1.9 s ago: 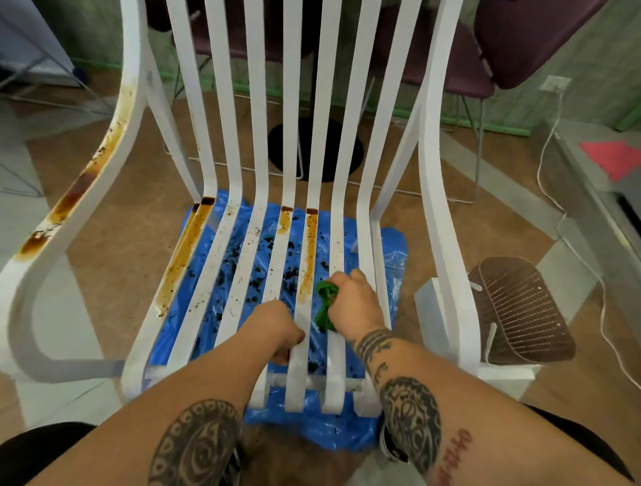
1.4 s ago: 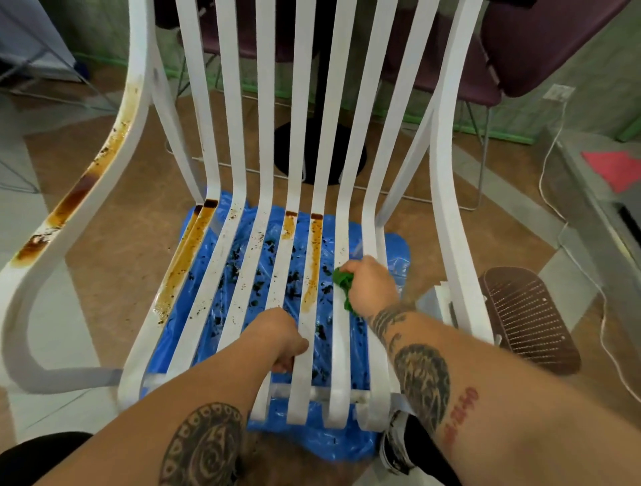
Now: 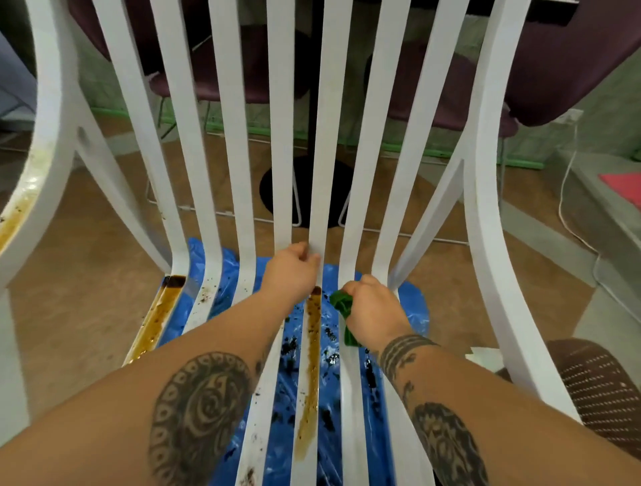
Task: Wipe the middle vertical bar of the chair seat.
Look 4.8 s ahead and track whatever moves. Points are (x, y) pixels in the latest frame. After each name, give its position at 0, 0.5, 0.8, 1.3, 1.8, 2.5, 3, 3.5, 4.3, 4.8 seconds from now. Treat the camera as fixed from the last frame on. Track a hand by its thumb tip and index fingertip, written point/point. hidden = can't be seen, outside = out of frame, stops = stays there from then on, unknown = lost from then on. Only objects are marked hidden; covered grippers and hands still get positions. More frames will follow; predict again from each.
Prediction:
green cleaning cloth: (345, 310) (341, 287) (335, 330) (375, 410) (341, 280) (342, 378) outside outside hidden hidden
left hand: (316, 251)/(311, 248) (308, 244)/(309, 254) (310, 244)/(311, 250) (291, 280)/(296, 260) (302, 270)/(312, 244) (308, 297)/(315, 273) (288, 369)/(303, 348) outside unknown
right hand: (362, 309)/(344, 293) (361, 291)/(337, 273) (355, 330)/(328, 317) (364, 374)/(341, 363) (363, 283)/(350, 268) (358, 364)/(338, 348) outside outside unknown

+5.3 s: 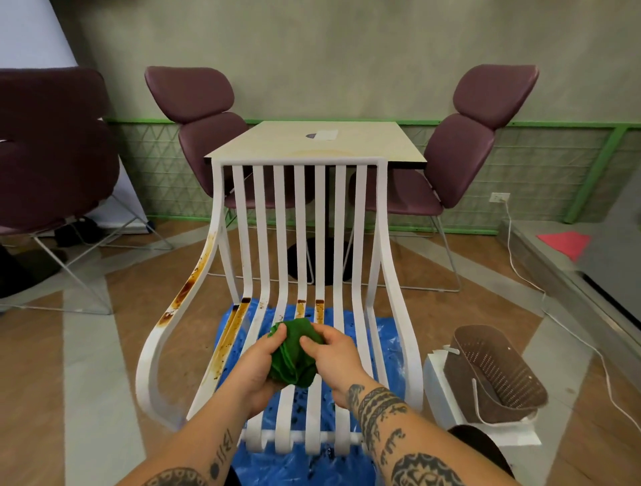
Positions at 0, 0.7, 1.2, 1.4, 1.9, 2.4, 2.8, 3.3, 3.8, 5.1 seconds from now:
green cleaning cloth: (293, 352) (286, 312) (316, 286) (327, 292) (321, 290) (329, 317) (326, 334) (323, 321) (324, 341) (324, 366)
left hand: (286, 327)/(298, 333) (286, 293)/(277, 297) (318, 288)/(317, 283) (321, 295)/(324, 287) (310, 290)/(323, 285) (316, 316)/(329, 311) (313, 338)/(327, 331) (315, 320)/(324, 313) (311, 342)/(322, 336) (310, 371)/(325, 358)
right hand: (303, 336)/(301, 323) (341, 303)/(345, 302) (338, 305)/(359, 301) (338, 305)/(359, 300) (338, 304)/(359, 300) (338, 304)/(359, 301) (353, 322)/(365, 326) (344, 331)/(368, 324) (344, 335)/(366, 325) (336, 352)/(359, 334)

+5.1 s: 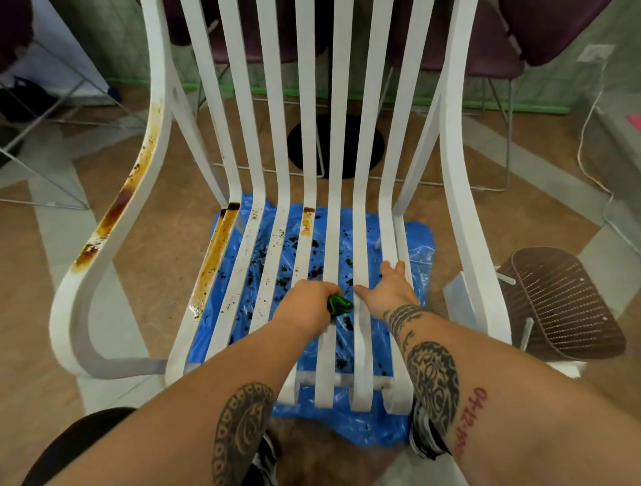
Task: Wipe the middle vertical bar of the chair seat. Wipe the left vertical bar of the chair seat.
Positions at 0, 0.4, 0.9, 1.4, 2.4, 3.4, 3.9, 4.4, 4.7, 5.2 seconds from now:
green cleaning cloth: (339, 306) (338, 339) (321, 387) (320, 326) (347, 343) (266, 278) (329, 246) (420, 376) (390, 337) (268, 275)
left hand: (320, 313)/(341, 294) (315, 347)/(342, 328) (322, 382)/(327, 364) (308, 287)/(327, 289) (309, 282)/(320, 289) (178, 102)/(181, 166) (137, 180)/(180, 190) (311, 302)/(285, 195) (340, 242)/(368, 232) (252, 37)/(299, 118)
right hand: (355, 284)/(386, 259) (361, 319)/(394, 287) (362, 370)/(368, 337) (352, 292)/(356, 288) (377, 246)/(331, 299) (345, 197)/(311, 212) (495, 2)/(428, 77) (288, 71)/(281, 158) (452, 30)/(415, 123) (329, 298)/(262, 297)

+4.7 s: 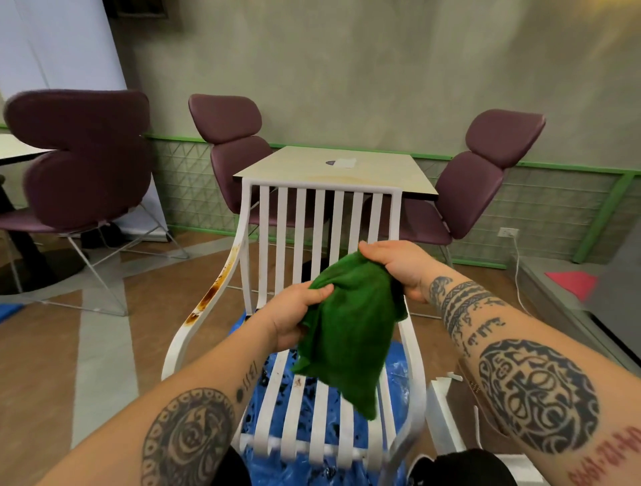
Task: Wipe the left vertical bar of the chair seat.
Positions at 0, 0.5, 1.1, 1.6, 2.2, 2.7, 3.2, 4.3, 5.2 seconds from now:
green cleaning cloth: (351, 326) (310, 303) (321, 344) (328, 311) (327, 304) (332, 298) (315, 337) (325, 315) (314, 304)
left hand: (335, 289)/(343, 291) (317, 241)/(324, 257) (296, 294)/(298, 320) (277, 279)/(279, 269) (279, 274)/(281, 270) (273, 259)/(277, 266) (316, 293)/(319, 300) (300, 303)/(301, 299) (284, 316)/(289, 308)
right hand: (357, 243)/(355, 260) (331, 305)/(302, 322) (341, 283)/(333, 298) (365, 277)/(387, 284) (373, 282)/(385, 288) (368, 253)/(376, 265) (349, 254)/(315, 290) (332, 295)/(331, 294) (323, 308)/(314, 301)

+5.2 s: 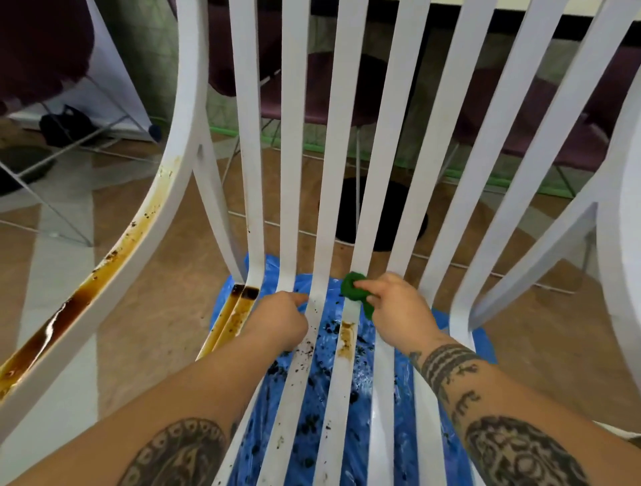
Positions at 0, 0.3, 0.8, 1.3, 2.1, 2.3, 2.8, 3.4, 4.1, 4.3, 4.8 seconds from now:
green cleaning cloth: (356, 291) (345, 313) (344, 346) (343, 335) (327, 427) (332, 397) (323, 473) outside outside outside outside
left hand: (294, 312)/(305, 289) (293, 327)/(302, 302) (289, 348)/(289, 329) (287, 385)/(282, 383) (281, 393)/(282, 375) (282, 389)/(283, 372) (267, 417)/(270, 393) outside outside outside (271, 469)/(288, 438)
right hand: (375, 301)/(355, 283) (367, 321)/(343, 307) (363, 348)/(341, 337) (341, 344)/(341, 330) (336, 427)/(325, 418) (337, 399)/(330, 387) (329, 472)/(322, 458) outside outside outside outside

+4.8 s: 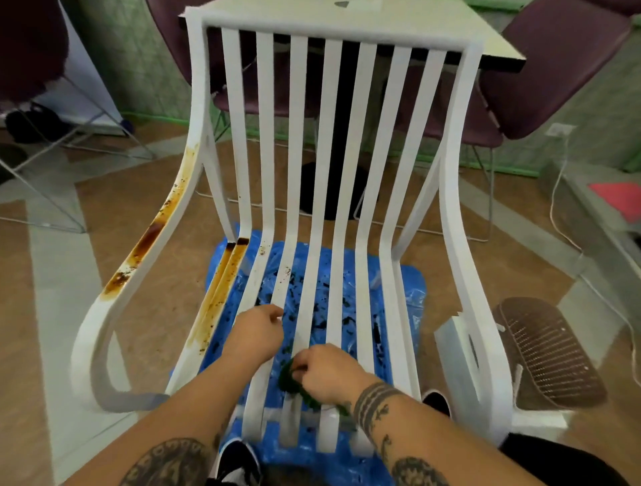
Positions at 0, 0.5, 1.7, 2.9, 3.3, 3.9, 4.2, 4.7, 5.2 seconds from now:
green cleaning cloth: (293, 382) (326, 280) (312, 361) (281, 261) (306, 239) (268, 231) (291, 228) (293, 227) (287, 264)
left hand: (272, 315)/(280, 306) (276, 267)/(284, 258) (275, 290)/(281, 296) (273, 234)/(277, 238) (251, 233)/(257, 229) (270, 221)/(266, 216) (289, 229)/(283, 227) (285, 225)/(287, 219) (283, 249)/(293, 251)
right hand: (297, 370)/(291, 369) (316, 250)/(315, 264) (305, 309)/(296, 316) (274, 250)/(279, 224) (304, 221)/(302, 217) (315, 241)/(316, 236) (312, 253)/(318, 238) (311, 254)/(315, 244) (312, 254)/(315, 244)

